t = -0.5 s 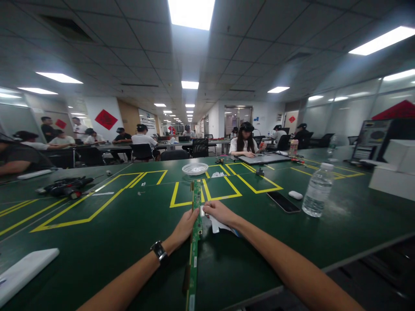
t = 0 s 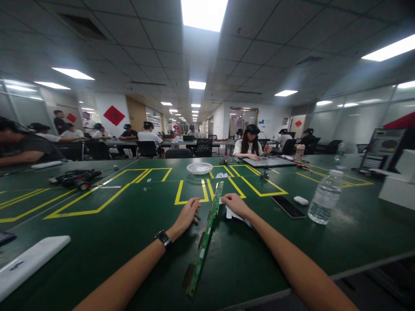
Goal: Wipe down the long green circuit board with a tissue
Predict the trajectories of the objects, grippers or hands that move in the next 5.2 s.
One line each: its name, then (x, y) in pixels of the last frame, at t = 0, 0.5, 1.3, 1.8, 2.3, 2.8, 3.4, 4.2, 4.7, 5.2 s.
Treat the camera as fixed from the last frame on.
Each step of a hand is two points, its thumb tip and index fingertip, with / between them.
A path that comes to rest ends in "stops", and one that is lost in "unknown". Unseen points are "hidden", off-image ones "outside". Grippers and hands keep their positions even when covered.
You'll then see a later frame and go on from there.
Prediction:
long green circuit board: (207, 232) (227, 209) (232, 209) (231, 211) (230, 207) (229, 203) (232, 221) (198, 230) (192, 231) (193, 229)
white flat ribbon strip with blue tip: (235, 215) (243, 210) (242, 210) (256, 208) (256, 208) (256, 208) (256, 208) (256, 208) (249, 210) (256, 213)
right hand: (221, 199)/(225, 206) (245, 198)/(246, 196) (245, 198)/(240, 195) (238, 197)/(233, 200) (230, 199)/(230, 197) (226, 200)/(229, 196) (223, 205)/(227, 203) (202, 217)/(201, 212) (247, 200)/(250, 198) (247, 201)/(250, 198)

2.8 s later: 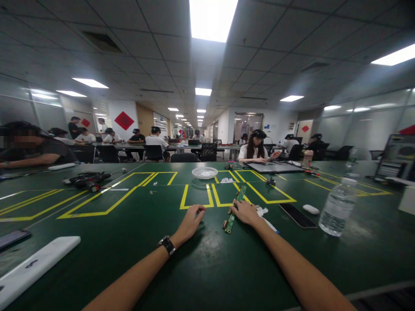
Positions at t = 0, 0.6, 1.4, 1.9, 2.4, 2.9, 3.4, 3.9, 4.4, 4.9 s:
long green circuit board: (235, 209) (237, 228) (203, 236) (197, 237) (198, 235) (200, 241) stops
white flat ribbon strip with blue tip: (264, 217) (264, 217) (264, 217) (255, 217) (263, 221) (236, 233) stops
left hand: (204, 211)/(206, 212) (205, 213)/(207, 213) (203, 207)/(201, 207) (198, 205)/(200, 208) (201, 206)/(202, 206) (207, 209)/(207, 209) stops
right hand: (231, 206)/(234, 201) (228, 211)/(232, 209) (208, 223)/(207, 218) (253, 206)/(256, 204) (253, 208)/(256, 204) (214, 217)/(215, 217) (211, 217)/(212, 222) stops

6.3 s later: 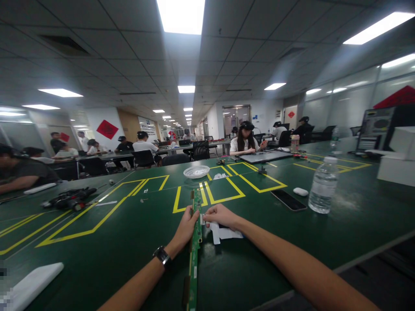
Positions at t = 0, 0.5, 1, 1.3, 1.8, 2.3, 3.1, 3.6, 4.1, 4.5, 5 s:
long green circuit board: (195, 242) (194, 242) (194, 242) (194, 240) (195, 242) (205, 233) (228, 206) (228, 205) (233, 201) (236, 201) (224, 219)
white flat ribbon strip with blue tip: (224, 233) (224, 234) (222, 233) (221, 233) (221, 235) (235, 219) (248, 207) (247, 207) (247, 206) (252, 207) (257, 208)
left hand: (199, 210)/(200, 209) (199, 211)/(200, 209) (197, 211)/(199, 209) (197, 210)/(198, 209) (198, 211)/(199, 209) (187, 204)/(187, 201) (188, 207)/(188, 202) (187, 206)/(189, 201) (188, 206)/(189, 201) (191, 208)/(193, 205) (193, 210)/(197, 208)
right hand: (203, 218)/(205, 222) (203, 220)/(205, 224) (201, 220)/(203, 223) (200, 218)/(202, 222) (200, 218)/(202, 223) (219, 202)/(221, 208) (248, 195)/(245, 192) (248, 196)/(242, 193) (248, 196)/(243, 190) (246, 189)/(244, 187) (217, 205)/(219, 198)

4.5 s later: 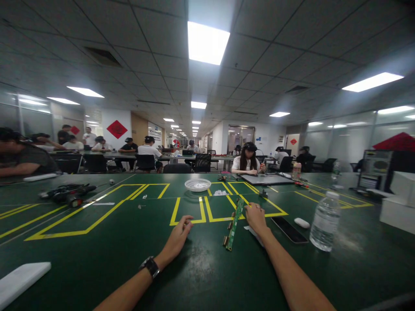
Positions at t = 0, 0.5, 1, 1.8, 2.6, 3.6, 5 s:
long green circuit board: (235, 223) (222, 240) (224, 248) (189, 243) (188, 241) (194, 248) (191, 262)
white flat ribbon strip with blue tip: (252, 232) (257, 233) (257, 233) (257, 233) hidden (227, 257) (228, 261)
left hand: (191, 223)/(193, 220) (193, 225)/(197, 224) (196, 230)/(199, 231) (192, 219)/(192, 221) (191, 220)/(190, 218) (199, 226)/(201, 223) (199, 228)/(200, 223)
right hand: (247, 212)/(244, 209) (216, 224)/(219, 217) (218, 229)/(216, 223) (188, 251)/(185, 235) unknown

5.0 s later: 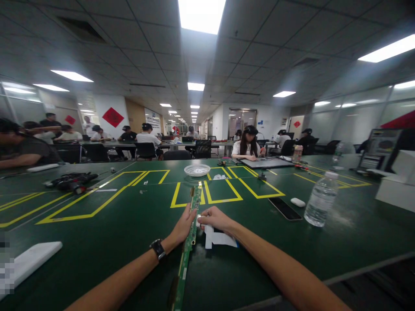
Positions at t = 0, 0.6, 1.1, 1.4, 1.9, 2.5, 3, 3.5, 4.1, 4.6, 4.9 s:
long green circuit board: (191, 238) (219, 204) (223, 200) (225, 197) (229, 190) (229, 190) (229, 189) (229, 190) (230, 220) (217, 204) (198, 206)
white flat ribbon strip with blue tip: (219, 238) (233, 215) (233, 214) (241, 210) stops
left hand: (197, 209)/(198, 205) (180, 199)/(181, 197) (187, 204)/(189, 200) (188, 205)/(191, 201) (189, 206)/(192, 202) (192, 211)/(195, 206) (192, 212)/(195, 206) (192, 213)/(196, 208) (191, 210)/(194, 207) (192, 211)/(196, 208) (195, 207)/(198, 208)
right hand: (198, 221)/(201, 226) (236, 196)/(240, 202) (243, 199)/(244, 197) (243, 199)/(243, 193) (243, 199)/(242, 191) (238, 198)/(236, 190) (234, 197)/(236, 191) (235, 197)/(238, 190) (222, 202)/(222, 203) (221, 206)/(222, 206) (206, 212)/(206, 213)

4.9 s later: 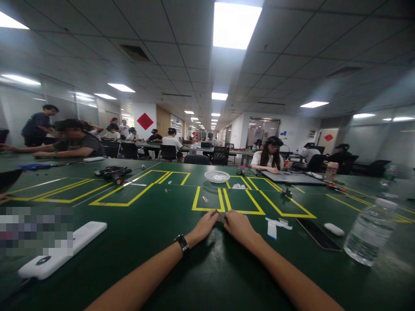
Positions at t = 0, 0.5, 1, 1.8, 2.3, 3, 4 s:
long green circuit board: (220, 213) (220, 240) (219, 240) (212, 247) (211, 249) (211, 253) (208, 254)
white flat ribbon strip with blue tip: (275, 225) (272, 232) (262, 233) (242, 236) (240, 240) stops
left hand: (219, 214)/(220, 215) (212, 209)/(211, 210) (213, 210)/(213, 211) (215, 209)/(215, 209) (218, 212)/(217, 209) stops
right hand: (228, 221)/(228, 223) (259, 213)/(261, 212) (235, 216)/(235, 213) (230, 221)/(228, 217) (221, 220)/(222, 224) (221, 221)/(222, 225) (218, 222)/(221, 229)

